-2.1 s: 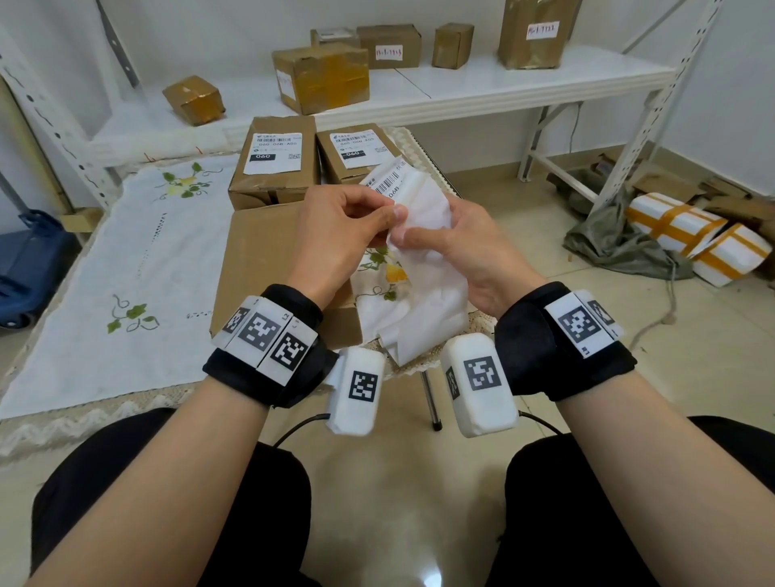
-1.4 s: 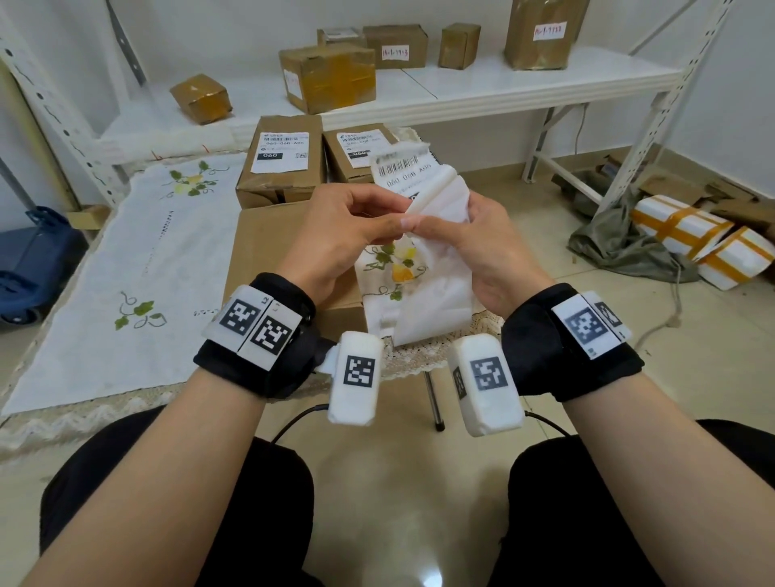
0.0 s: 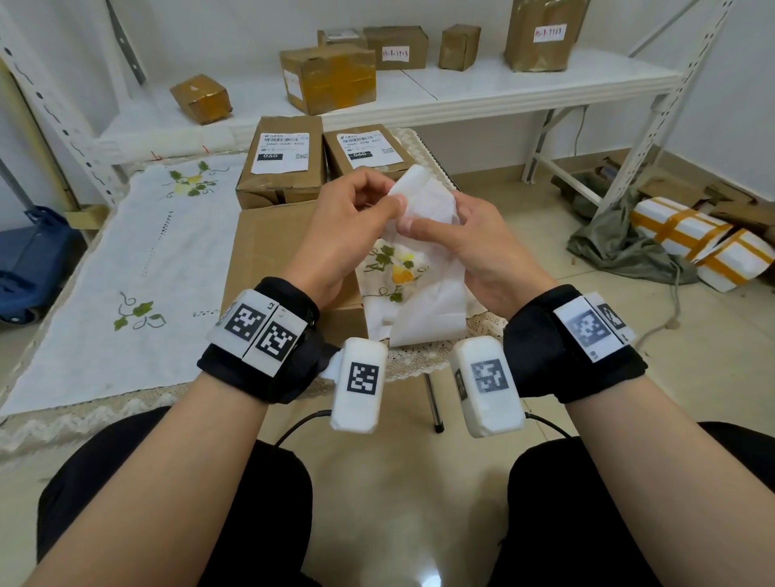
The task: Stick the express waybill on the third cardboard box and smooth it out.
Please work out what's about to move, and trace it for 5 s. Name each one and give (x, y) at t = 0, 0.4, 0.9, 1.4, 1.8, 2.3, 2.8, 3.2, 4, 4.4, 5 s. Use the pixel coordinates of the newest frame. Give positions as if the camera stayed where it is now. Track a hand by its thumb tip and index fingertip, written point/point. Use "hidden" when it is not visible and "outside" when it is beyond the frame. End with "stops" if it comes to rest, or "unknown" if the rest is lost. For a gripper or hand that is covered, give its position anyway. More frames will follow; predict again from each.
white printed express waybill: (418, 189) (415, 196) (412, 198) (394, 200) (389, 190) (412, 190) (410, 190) (417, 188) (395, 187) (403, 195) (402, 202)
long white backing paper strip: (434, 272) (435, 272) (432, 272) (438, 289) (436, 285) (436, 286) (438, 285) (440, 279) (436, 283) (436, 290) (449, 294)
left hand: (402, 201)/(402, 197) (414, 188)/(408, 200) (395, 196)/(391, 199) (405, 198)/(409, 197) (399, 196)/(402, 193) (414, 189)/(394, 209) (411, 189)/(396, 210) (425, 215)/(414, 213) (400, 197)/(379, 206) (410, 210)/(388, 210) (407, 217)/(394, 211)
right hand: (401, 226)/(404, 206) (411, 209)/(409, 208) (399, 215)/(412, 214) (404, 217)/(405, 215) (412, 214)/(409, 212) (406, 222)/(418, 222) (397, 231)/(414, 223) (409, 218)/(416, 208) (408, 219)/(397, 214) (395, 247)/(395, 236) (403, 259)/(408, 250)

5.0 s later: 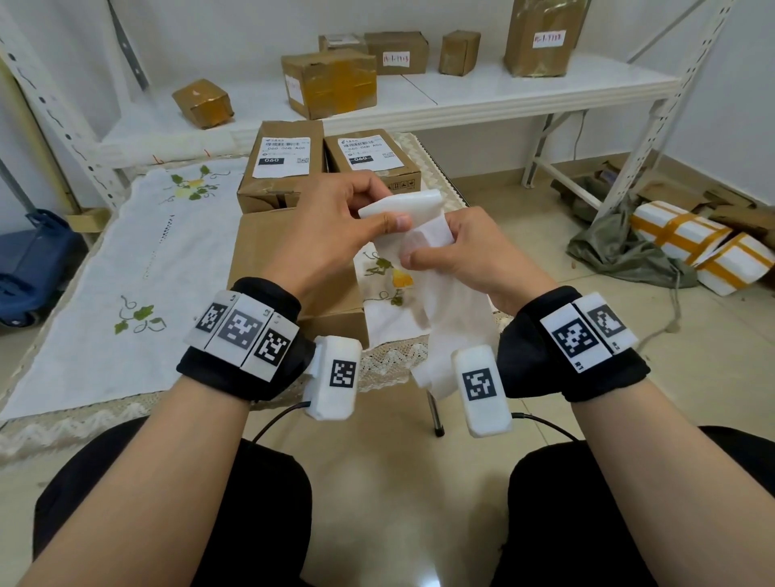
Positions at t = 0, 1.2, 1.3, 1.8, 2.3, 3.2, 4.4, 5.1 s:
white printed express waybill: (402, 206) (393, 197) (393, 197) (385, 200) (391, 201) (378, 182) (394, 211) (398, 218)
long white backing paper strip: (449, 298) (440, 285) (440, 285) (422, 293) (425, 291) (424, 272) (435, 299) (444, 303)
left hand: (408, 221)/(394, 215) (393, 205)/(381, 203) (393, 205)/(381, 203) (387, 201)/(373, 205) (397, 203)/(382, 204) (372, 177)/(362, 184) (390, 203)/(373, 211) (396, 207)/(377, 214)
right hand: (404, 263)/(408, 253) (415, 223)/(399, 231) (414, 225)/(401, 231) (420, 244)/(413, 234) (410, 222)/(416, 230) (414, 191)/(436, 205) (388, 263)/(390, 247) (391, 275)/(400, 257)

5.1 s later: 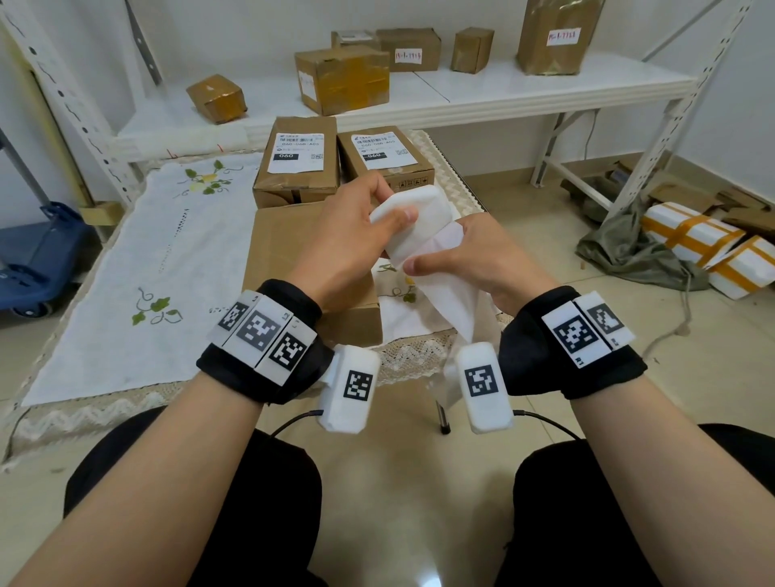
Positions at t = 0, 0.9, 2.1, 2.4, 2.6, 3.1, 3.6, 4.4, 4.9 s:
white printed express waybill: (414, 215) (402, 205) (390, 203) (391, 203) (391, 200) (390, 200) (387, 195) stops
long white backing paper strip: (458, 300) (457, 286) (455, 281) (457, 280) (454, 284) (446, 289) (453, 294) (436, 301) (434, 293)
left hand: (412, 204)/(394, 210) (394, 189)/(381, 195) (376, 180)/(368, 187) (378, 185)/(374, 184) (373, 181)/(369, 186) (376, 179)/(370, 182) (363, 176)/(362, 176) (362, 176)/(360, 176) (358, 176)/(355, 175)
right hand: (405, 272)/(415, 254) (411, 246)/(413, 240) (428, 209)/(419, 217) (430, 215)/(433, 218) (432, 214)/(438, 220) (426, 203)/(411, 219) (427, 214)/(451, 223) (426, 209)/(427, 209) (432, 213)/(428, 206)

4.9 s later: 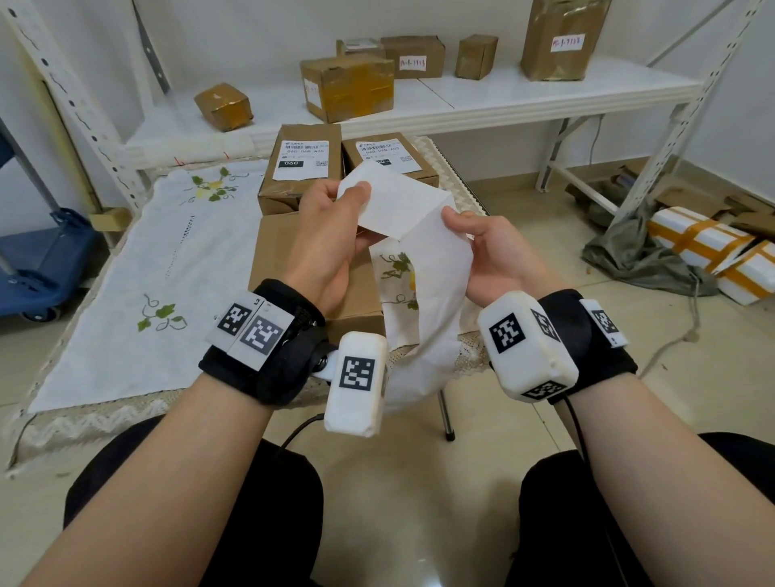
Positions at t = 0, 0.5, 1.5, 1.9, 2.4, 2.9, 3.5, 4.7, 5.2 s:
white printed express waybill: (392, 200) (388, 198) (389, 217) (364, 201) (306, 167) (324, 170) (320, 166) (334, 155) (326, 139)
long white backing paper strip: (438, 300) (432, 304) (451, 319) (456, 303) (451, 292) (456, 305) (455, 291) (448, 294) (440, 358)
left hand: (363, 184)/(359, 182) (358, 180)/(356, 179) (357, 181)/(352, 184) (336, 180)/(332, 179) (280, 159)/(279, 155) (301, 158)/(301, 156) (300, 156)/(299, 156) (316, 144)/(314, 149) (320, 140)/(319, 142)
right hand: (436, 220)/(432, 213) (421, 214)/(414, 222) (412, 289)/(418, 267) (419, 230)/(411, 239) (481, 228)/(477, 225) (470, 239)/(469, 209) (482, 214)/(498, 210) (456, 213)/(460, 211) (414, 143)/(409, 149)

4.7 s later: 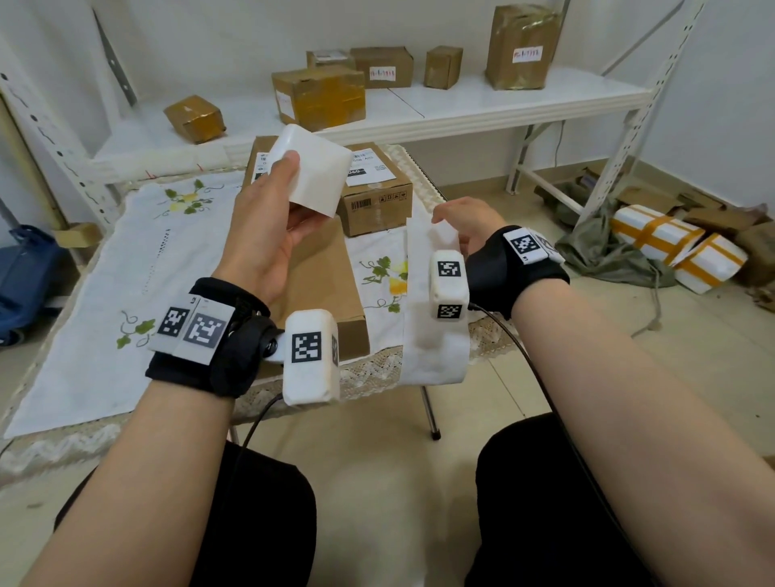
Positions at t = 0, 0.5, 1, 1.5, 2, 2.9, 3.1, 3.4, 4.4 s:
white printed express waybill: (311, 168) (303, 153) (281, 202) (291, 218) (281, 225) (288, 244) stops
long white backing paper strip: (426, 297) (418, 361) stops
left hand: (293, 158)/(291, 163) (297, 154)/(296, 156) (292, 243)/(265, 171) (293, 278)/(283, 193) (246, 219)/(248, 210) (273, 249)/(262, 223) (273, 248)/(264, 228) (276, 247)/(275, 234) (278, 263)/(273, 255)
right hand: (431, 219)/(434, 217) (387, 155)/(383, 160) (298, 207)/(301, 186) (308, 211)/(305, 200) (298, 220)/(297, 203) (309, 254)/(295, 236) (310, 253)/(296, 238) (315, 248)/(296, 239) (321, 245)/(304, 231)

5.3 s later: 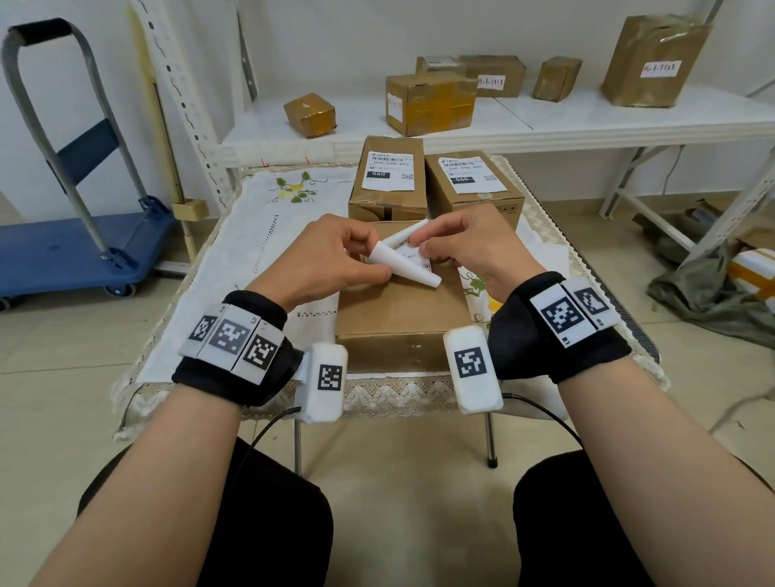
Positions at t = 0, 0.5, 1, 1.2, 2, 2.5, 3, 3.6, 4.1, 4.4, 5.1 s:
white printed express waybill: (406, 253) (405, 253) (403, 254) (403, 257) (402, 265) (399, 266) (400, 265) (400, 267) (399, 267) (399, 267) (412, 255)
flat brown cardboard box: (402, 289) (402, 289) (402, 289) (402, 289) (402, 289) (402, 289) (402, 289) (402, 289) (402, 289) (402, 289) (414, 268)
left hand: (390, 273)/(384, 267) (390, 274)/(384, 269) (388, 285)/(386, 274) (387, 289)/(388, 279) (407, 305)/(420, 300) (388, 287)/(392, 265) (387, 285)/(388, 229) (380, 293)/(377, 227) (371, 286)/(374, 280) (369, 256)/(344, 265) (398, 259)/(364, 217)
right hand: (425, 251)/(413, 239) (424, 252)/(412, 239) (423, 250)/(410, 241) (417, 254)/(404, 245) (413, 254)/(401, 245) (406, 255)/(399, 240) (408, 257)/(405, 232) (410, 278)/(414, 233) (431, 265)/(430, 276) (436, 258)/(451, 244) (434, 251)/(457, 205)

